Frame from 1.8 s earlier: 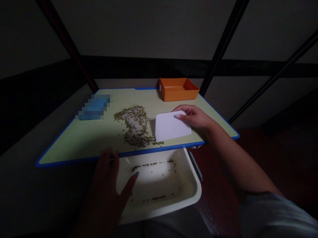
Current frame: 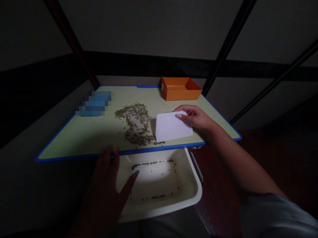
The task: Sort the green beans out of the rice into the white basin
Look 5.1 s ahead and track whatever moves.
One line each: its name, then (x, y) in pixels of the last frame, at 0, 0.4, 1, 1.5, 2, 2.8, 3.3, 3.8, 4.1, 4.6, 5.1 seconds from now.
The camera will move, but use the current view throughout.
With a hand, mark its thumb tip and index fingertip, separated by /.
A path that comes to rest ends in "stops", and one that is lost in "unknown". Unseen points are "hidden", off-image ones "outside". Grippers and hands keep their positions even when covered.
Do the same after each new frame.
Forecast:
white plastic scraper: (174, 126) (173, 126) (173, 127) (172, 127) (171, 127) (171, 129) (171, 130) stops
right hand: (176, 117)/(174, 115) (175, 117)/(173, 115) (175, 118)/(173, 115) (174, 118)/(173, 116) (174, 119)/(173, 116) (174, 123)/(172, 119) (173, 124)/(175, 122) (173, 126)/(174, 125) stops

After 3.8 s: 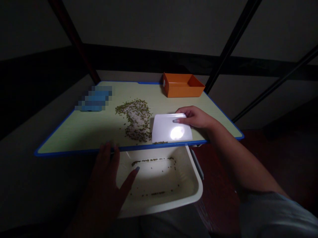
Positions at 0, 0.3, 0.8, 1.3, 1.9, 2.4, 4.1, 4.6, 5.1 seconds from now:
white plastic scraper: (171, 128) (172, 128) (171, 128) (171, 129) (171, 128) (171, 129) (177, 147) (165, 141) (158, 136)
right hand: (175, 123)/(176, 122) (174, 123)/(174, 123) (174, 123)/(175, 123) (174, 122)/(175, 123) (174, 122)/(175, 123) (174, 122)/(175, 123) (189, 158)/(180, 152) (182, 152)/(169, 149) (173, 144)/(163, 144)

